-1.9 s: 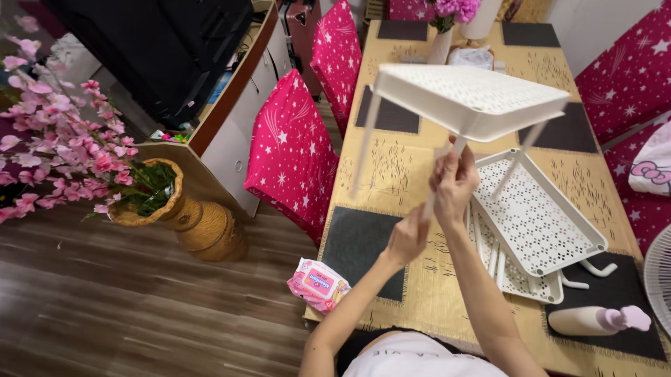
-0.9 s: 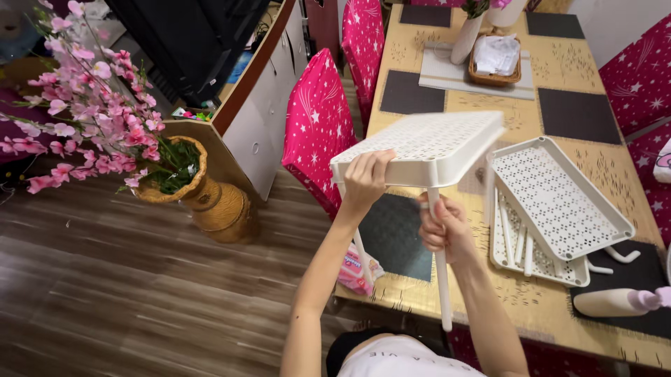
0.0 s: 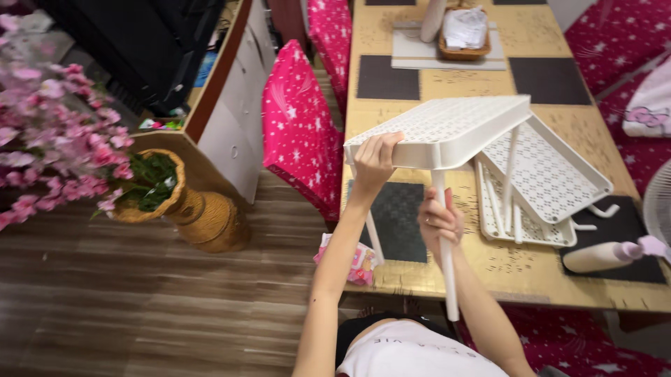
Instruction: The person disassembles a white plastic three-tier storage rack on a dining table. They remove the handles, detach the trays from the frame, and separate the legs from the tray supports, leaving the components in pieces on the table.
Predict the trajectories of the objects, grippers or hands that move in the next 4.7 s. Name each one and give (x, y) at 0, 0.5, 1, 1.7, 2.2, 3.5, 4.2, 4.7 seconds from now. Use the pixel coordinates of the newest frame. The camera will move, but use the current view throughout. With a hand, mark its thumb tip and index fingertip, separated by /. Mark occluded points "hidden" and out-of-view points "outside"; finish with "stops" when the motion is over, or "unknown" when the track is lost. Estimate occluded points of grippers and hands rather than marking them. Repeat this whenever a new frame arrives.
white perforated plastic tray: (440, 131) (444, 110) (447, 96) (448, 110) (422, 113) (315, 321) outside (305, 370)
white plastic rack leg: (446, 246) (468, 200) (504, 222) (497, 217) stops
white plastic rack leg: (511, 173) (516, 136) (528, 113) (516, 131) (505, 139) (484, 310) outside (405, 365)
white plastic rack leg: (441, 168) (457, 151) (470, 137) (480, 144) (476, 145) (424, 222) (425, 323) (408, 311)
white plastic rack leg: (371, 225) (396, 212) (409, 198) (402, 213) (376, 208) hidden outside outside
left hand: (398, 143)/(397, 137) (411, 126)/(408, 119) (412, 114)/(402, 106) (384, 134)/(377, 133) (351, 138)/(346, 135) (382, 362)/(319, 371) outside (339, 357)/(308, 349)
right hand: (440, 196)/(420, 193) (458, 185)/(453, 185) (496, 209)/(494, 201) (514, 132)/(530, 116) (497, 130)/(493, 129) (448, 307)/(449, 297) (409, 356)/(395, 376) (401, 373)/(387, 344)

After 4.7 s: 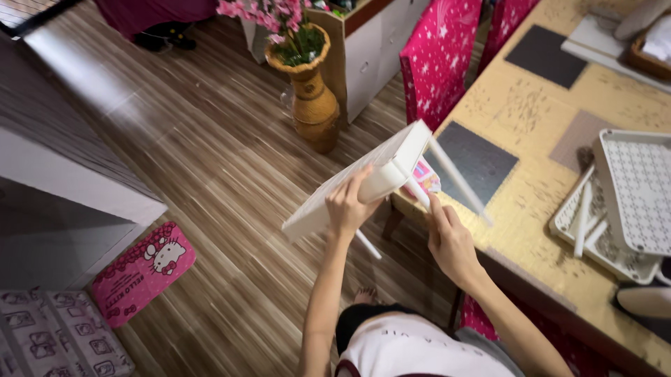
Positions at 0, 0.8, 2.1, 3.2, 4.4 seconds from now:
white perforated plastic tray: (359, 180) (475, 128) (548, 108) (556, 108) (569, 95)
white plastic rack leg: (435, 215) (584, 151) outside outside outside
white plastic rack leg: (461, 182) (573, 155) (643, 164) (670, 158) (653, 152)
white plastic rack leg: (366, 242) (448, 208) (545, 194) (542, 190) (582, 182)
left hand: (386, 188)/(369, 167) (434, 142)/(423, 118) (618, 95)/(599, 70) (628, 95)/(607, 73) (639, 74)/(626, 51)
right hand: (428, 219)/(430, 192) (588, 190)/(614, 181) (632, 124)/(625, 135) (652, 114)/(645, 118) (622, 175)/(638, 174)

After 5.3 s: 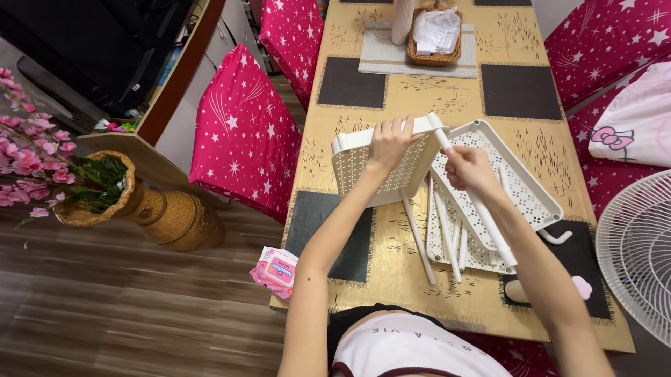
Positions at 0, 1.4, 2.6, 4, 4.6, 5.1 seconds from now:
white perforated plastic tray: (383, 162) (365, 151) (333, 179) (354, 156) (353, 162) (364, 162)
white plastic rack leg: (418, 239) (436, 199) (424, 222) (438, 229) (438, 234) (443, 236)
left hand: (422, 135)/(407, 116) (372, 111)/(356, 99) (382, 157)/(389, 156) (386, 147)/(403, 147) (396, 156)/(410, 155) (397, 155)/(410, 154)
right hand: (450, 150)/(443, 159) (433, 199)/(439, 185) (416, 215)/(419, 200) (444, 225)/(435, 222) (437, 233)/(443, 219) (449, 228)/(437, 224)

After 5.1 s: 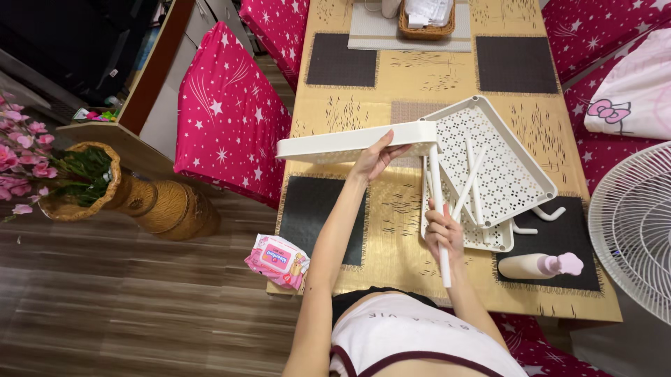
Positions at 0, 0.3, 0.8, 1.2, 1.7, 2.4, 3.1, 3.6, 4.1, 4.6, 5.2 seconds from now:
white perforated plastic tray: (356, 142) (361, 140) (348, 131) (333, 109) (363, 143) (366, 181) (363, 193) stops
white plastic rack leg: (439, 215) (436, 220) (439, 210) (460, 164) (457, 171) (470, 169) stops
pale pink Hello Kitty cloth: (631, 92) (631, 92) (631, 92) (631, 92) (631, 92) (631, 92) (631, 92) (631, 92) (631, 92) outside (481, 71)
left hand: (391, 133)/(404, 131) (397, 132)/(411, 132) (393, 121)/(403, 120) (391, 156)/(392, 156) (383, 196)/(381, 202) (397, 226)/(393, 226) (392, 232)/(388, 231) (462, 183)/(451, 183) (532, 149)/(530, 152) (505, 106)/(505, 112) (415, 107)/(412, 91)
right hand: (445, 206)/(433, 203) (436, 208)/(425, 206) (441, 207)/(424, 207) (461, 193)/(464, 179) (453, 193)/(456, 174) (396, 199)/(396, 192) (390, 204)/(393, 200) (510, 133)/(508, 130) (668, 94)/(661, 107) outside (528, 124)/(531, 117)

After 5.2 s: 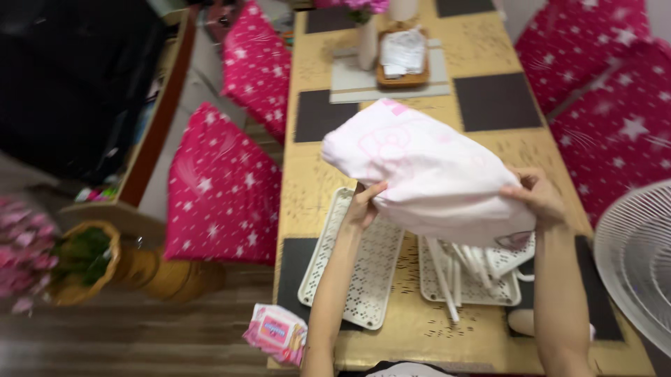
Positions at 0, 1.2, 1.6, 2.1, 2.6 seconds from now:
pale pink Hello Kitty cloth: (430, 176) (263, 298) (245, 266) (203, 203) (213, 186)
left hand: (386, 186)/(384, 165) (239, 259)/(236, 246) (208, 251)/(205, 241) (138, 152)/(105, 138) (217, 219)/(192, 198)
right hand: (503, 195)/(506, 185) (361, 223)/(368, 214) (335, 195)/(342, 192) (286, 165)/(292, 161) (262, 217)/(263, 193)

